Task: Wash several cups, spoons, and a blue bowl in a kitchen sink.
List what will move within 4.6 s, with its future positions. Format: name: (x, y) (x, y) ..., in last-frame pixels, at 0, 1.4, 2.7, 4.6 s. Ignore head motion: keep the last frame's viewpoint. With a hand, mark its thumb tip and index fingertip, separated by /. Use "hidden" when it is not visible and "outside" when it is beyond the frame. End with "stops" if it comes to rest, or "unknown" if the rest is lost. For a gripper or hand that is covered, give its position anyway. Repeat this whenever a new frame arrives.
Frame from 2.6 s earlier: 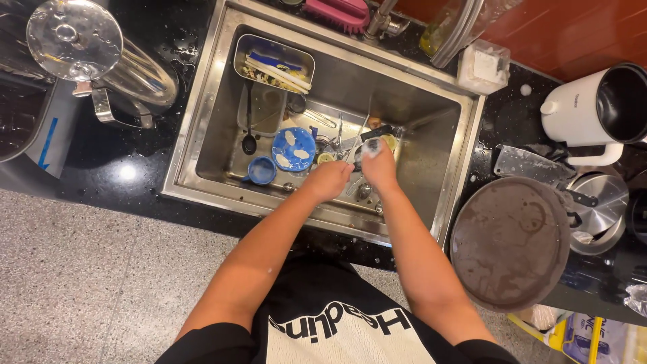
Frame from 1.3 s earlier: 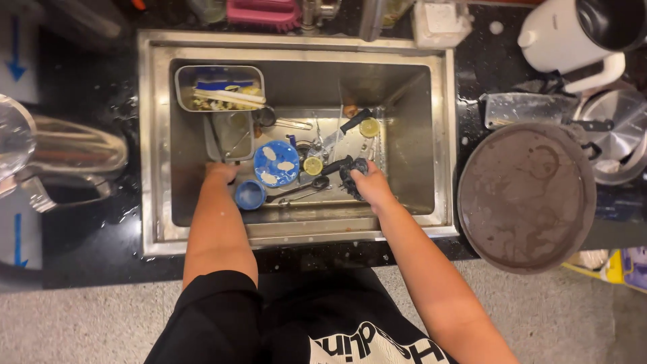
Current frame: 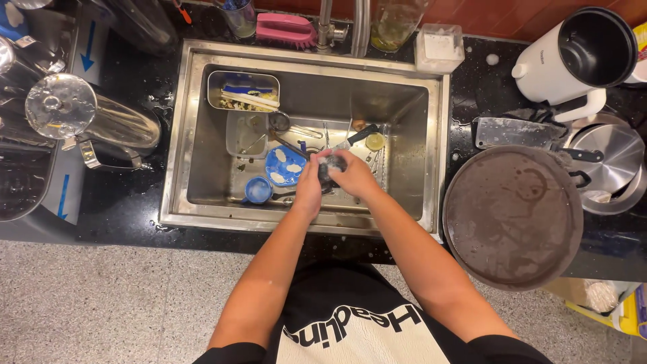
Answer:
dark scouring sponge: (332, 167) (393, 151) (413, 142) hidden
black-handled knife: (341, 176) (341, 176) (354, 150) (341, 126)
black plastic spoon: (298, 153) (306, 156) hidden (307, 123)
left hand: (311, 155)/(330, 152) (291, 179)/(285, 176) (365, 140)/(354, 134) (349, 117)/(346, 115)
right hand: (329, 171)/(333, 154) (382, 161)/(386, 160) (395, 153)/(399, 147) (353, 75)/(353, 62)

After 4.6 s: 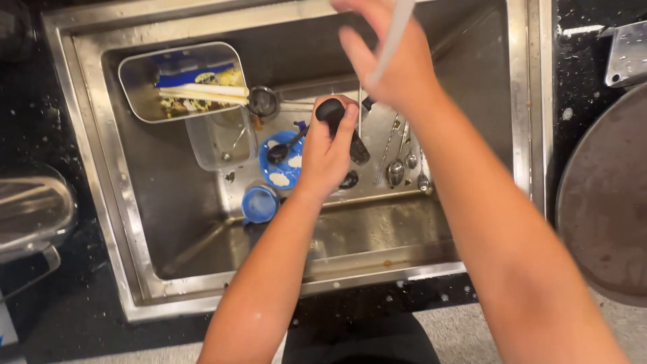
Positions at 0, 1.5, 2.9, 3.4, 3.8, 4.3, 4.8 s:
black-handled knife: (344, 128) (390, 63) (378, 89) (302, 109) hidden hidden hidden
left hand: (356, 114)/(350, 109) (348, 61)/(379, 102) (396, 111)/(391, 81) (282, 129)/(272, 109) unknown
right hand: (351, 36)/(347, 10) (364, 88)/(364, 73) (395, 90)/(392, 85) (483, 20)/outside (423, 30)/(440, 9) (306, 123)/(305, 111) (249, 101)/(238, 74)

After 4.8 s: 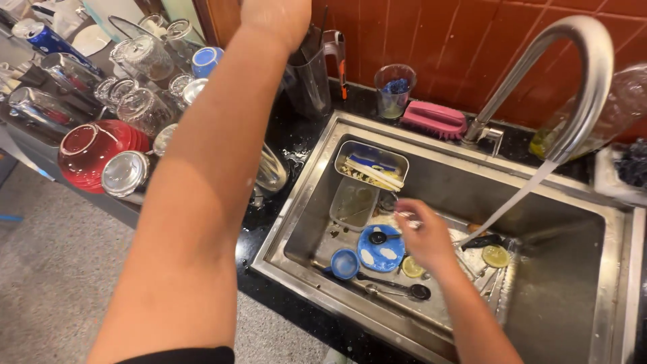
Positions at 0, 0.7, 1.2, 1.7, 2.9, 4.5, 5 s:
black plastic spoon: (396, 286) (406, 312) (428, 302) (489, 261) (484, 243) hidden hidden
left hand: (295, 14)/(295, 10) (426, 222)/(417, 224) (432, 244)/(425, 232) (480, 281)/(467, 288) (478, 245)/(498, 266) (301, 93)/(303, 112) (281, 83)/(283, 92)
right hand: (397, 217)/(398, 203) (425, 318)/(419, 298) (423, 305)/(429, 301) (503, 237)/(498, 223) (505, 231)/(498, 225) unknown

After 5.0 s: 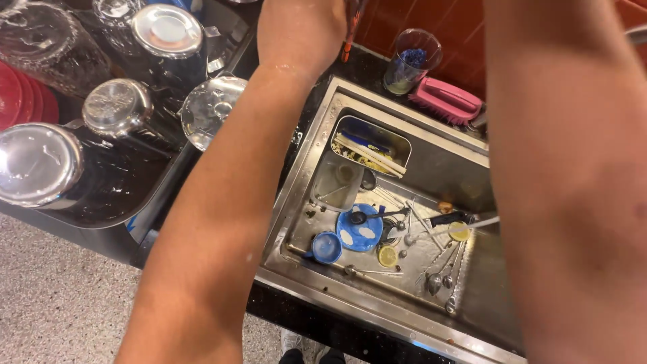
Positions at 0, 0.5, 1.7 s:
black plastic spoon: (374, 215) (374, 215) (435, 205)
left hand: outside/(333, 4) (367, 27)/(353, 50) (468, 198)/(447, 175)

